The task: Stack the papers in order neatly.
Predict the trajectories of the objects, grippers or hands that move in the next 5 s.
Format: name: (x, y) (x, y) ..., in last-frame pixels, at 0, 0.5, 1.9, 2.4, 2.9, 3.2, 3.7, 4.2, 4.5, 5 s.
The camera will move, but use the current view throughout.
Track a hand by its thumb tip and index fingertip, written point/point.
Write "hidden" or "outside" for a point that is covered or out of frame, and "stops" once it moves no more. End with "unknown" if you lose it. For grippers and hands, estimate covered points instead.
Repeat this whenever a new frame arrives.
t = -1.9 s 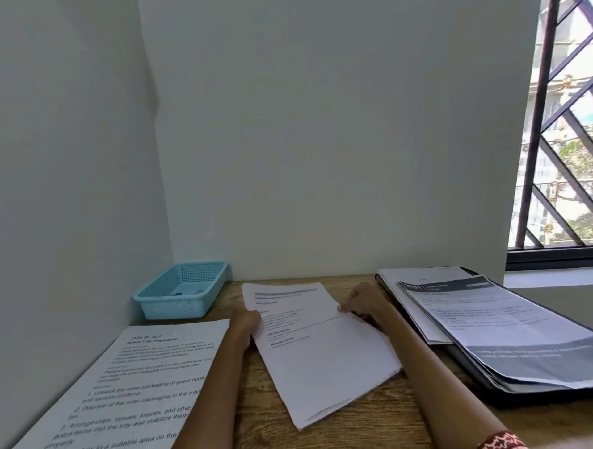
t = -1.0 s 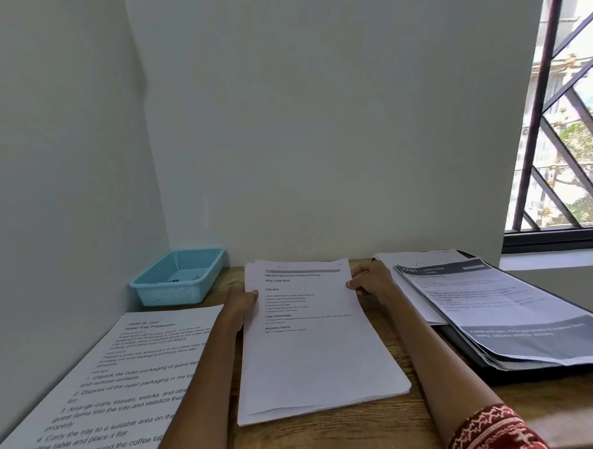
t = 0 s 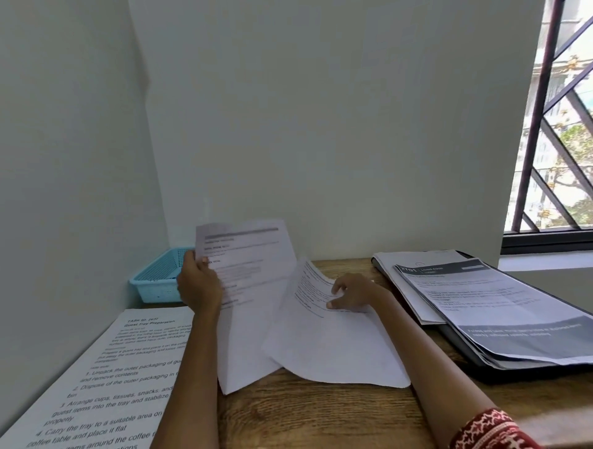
stack of white printed papers: (248, 296) (193, 255) (248, 327) (254, 318) (246, 296) (221, 265) (270, 328) (251, 341) (226, 322) (227, 320)
white printed sheet: (332, 333) (331, 330) hidden hidden (336, 351) (336, 351) hidden hidden hidden hidden
white printed sheet: hidden hidden (332, 321) (352, 327) (378, 322) (355, 325) (370, 355) (370, 355) hidden hidden
white printed sheet: hidden hidden hidden hidden hidden hidden hidden (285, 311) (335, 326) (341, 340)
left hand: (196, 259)/(199, 259) (110, 280)/(107, 274) (217, 280)/(224, 271) (199, 272)/(204, 266) (177, 268)/(176, 262) (153, 260)/(159, 246) (209, 284)/(212, 278) (204, 282)/(210, 273) (171, 282)/(177, 274) (165, 278)/(171, 270)
right hand: (326, 305)/(333, 293) (325, 303)/(323, 294) (364, 283)/(361, 280) (353, 272)/(352, 259) (329, 298)/(331, 292) (326, 304)/(327, 295) (301, 279)/(306, 287) (311, 289)/(311, 277) (358, 285)/(351, 275) (286, 285)/(294, 276)

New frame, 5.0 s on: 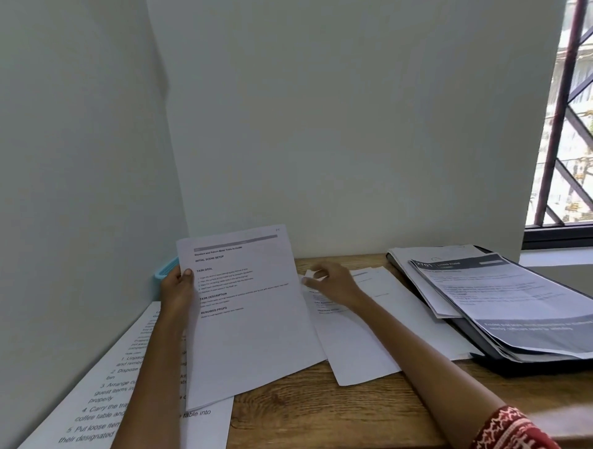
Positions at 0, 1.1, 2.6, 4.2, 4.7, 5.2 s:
stack of white printed papers: (246, 313) (239, 316) (281, 363) hidden (202, 279) (218, 282)
white printed sheet: (357, 333) (378, 361) hidden hidden hidden hidden
white printed sheet: hidden (346, 312) (390, 319) stops
white printed sheet: hidden hidden hidden (289, 352) (301, 326) (298, 315)
left hand: (188, 272)/(193, 265) (181, 274)/(189, 268) (231, 296)/(231, 295) unknown
right hand: (302, 279)/(310, 271) (375, 273)/(373, 257) (389, 259)/(385, 257) (318, 306)/(329, 293) (340, 293)/(346, 288) (336, 276)/(339, 275)

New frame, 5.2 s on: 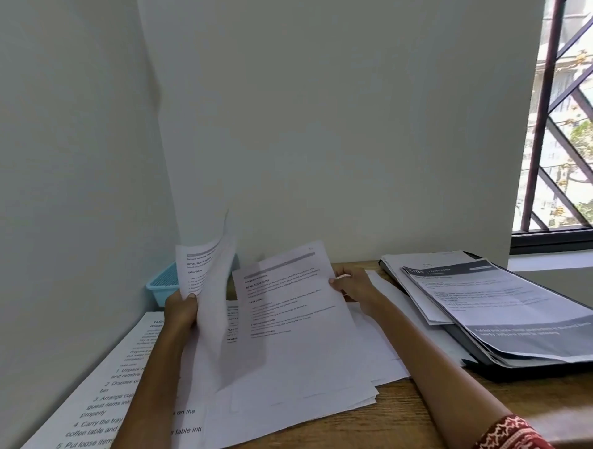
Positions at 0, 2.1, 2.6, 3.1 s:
stack of white printed papers: (211, 292) hidden hidden (215, 276)
white printed sheet: hidden (285, 362) (287, 360) (311, 332)
right hand: (330, 283)/(332, 283) (311, 263)/(317, 270) (309, 314)/(319, 301) (349, 281)/(347, 283)

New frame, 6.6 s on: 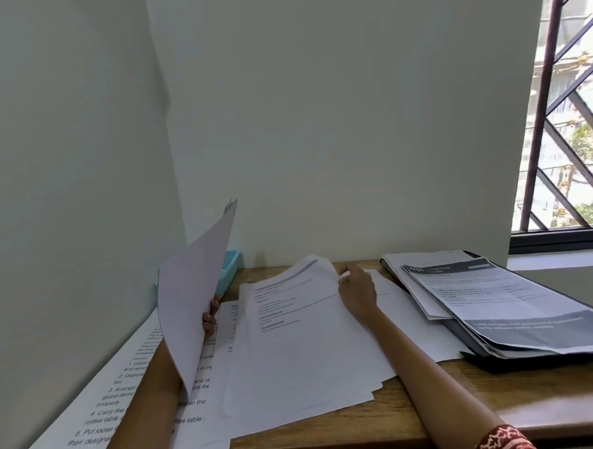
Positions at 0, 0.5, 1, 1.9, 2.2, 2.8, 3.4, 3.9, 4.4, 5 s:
stack of white printed papers: hidden hidden (238, 289) (250, 304) (210, 295) (250, 324) (285, 325) (322, 352) (347, 357) (347, 357)
white printed sheet: (306, 333) (319, 341) (314, 303) hidden hidden hidden hidden hidden hidden hidden
sheet with human figure drawing: hidden hidden hidden (314, 380) (301, 351) (334, 325) (386, 260) (460, 284) (383, 304) (370, 301)
bundle of papers with dark bands: (500, 305) (500, 305) (500, 305) (500, 305) (500, 305) (500, 305) (500, 305) (500, 305) (500, 305) (489, 301)
right hand: (346, 284)/(338, 278) (348, 280)/(344, 282) (365, 269)/(355, 258) (333, 259)/(327, 263) (321, 314)/(340, 294) (341, 292)/(349, 290) (421, 223)/(420, 220) (488, 254)/(492, 257) (407, 253)/(407, 258) (541, 313)/(558, 294)

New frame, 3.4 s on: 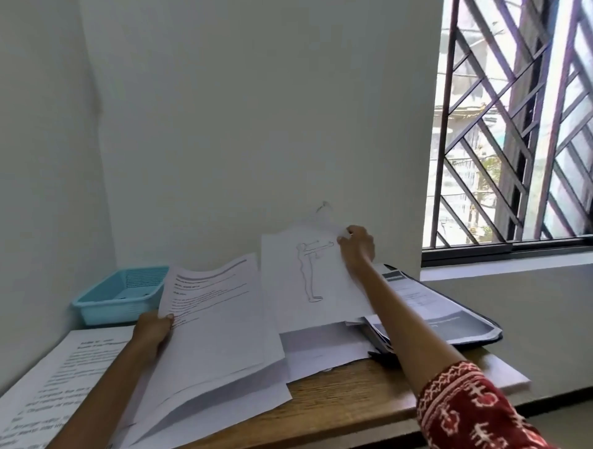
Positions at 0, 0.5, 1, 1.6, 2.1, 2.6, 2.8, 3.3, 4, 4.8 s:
stack of white printed papers: (213, 338) (248, 361) (262, 361) (262, 361) (262, 361) (262, 361) (262, 361) (262, 361) (262, 361) (247, 362)
sheet with human figure drawing: (310, 273) (371, 293) (306, 313) (298, 311) (310, 309) (337, 293) (363, 286) (381, 299) (355, 305) (352, 301)
bundle of papers with dark bands: (431, 308) (431, 308) (431, 308) (400, 307) (414, 304) (443, 240) (459, 226) (476, 211) (416, 313) (418, 315)
left hand: (170, 317)/(166, 317) (195, 327)/(188, 324) (279, 300)/(275, 300) (263, 304)/(261, 299) (275, 303)/(270, 298) (302, 283)/(292, 276) (327, 283)/(317, 277) (352, 296)/(331, 279) (351, 293)/(348, 292) (203, 320)/(200, 310)
right hand: (343, 240)/(342, 238) (395, 267)/(397, 269) (331, 267)/(332, 271) (432, 314)/(445, 299) (443, 300)/(450, 292) (477, 249)/(481, 245) (490, 242)/(496, 238) (505, 229)/(516, 227) (449, 312)/(460, 306) (286, 313)/(295, 300)

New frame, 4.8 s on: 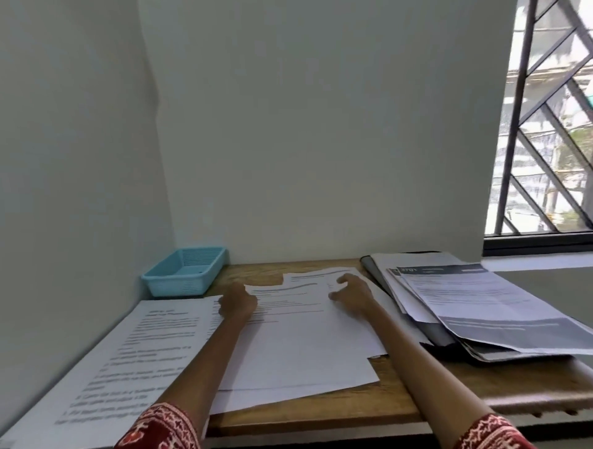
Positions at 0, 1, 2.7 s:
stack of white printed papers: (292, 338) (281, 310) (227, 311)
left hand: (250, 297)/(247, 288) (245, 279)/(228, 275) (189, 288)/(187, 285)
right hand: (329, 295)/(338, 283) (308, 284)/(311, 262) (278, 286)/(293, 282)

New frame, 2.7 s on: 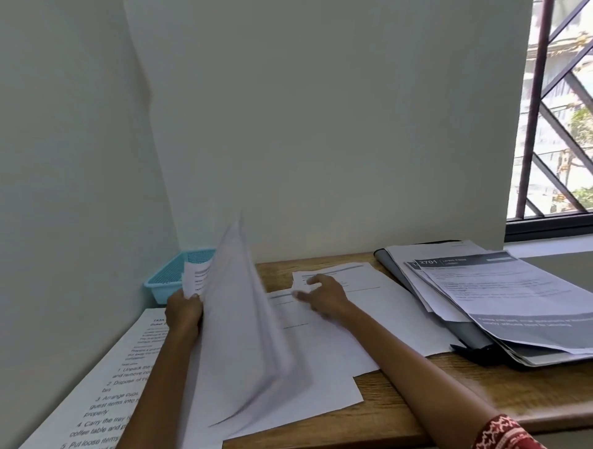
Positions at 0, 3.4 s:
stack of white printed papers: (236, 324) (228, 282)
left hand: (195, 297)/(193, 293) (183, 269)/(189, 269)
right hand: (290, 290)/(306, 284) (263, 184)/(230, 208)

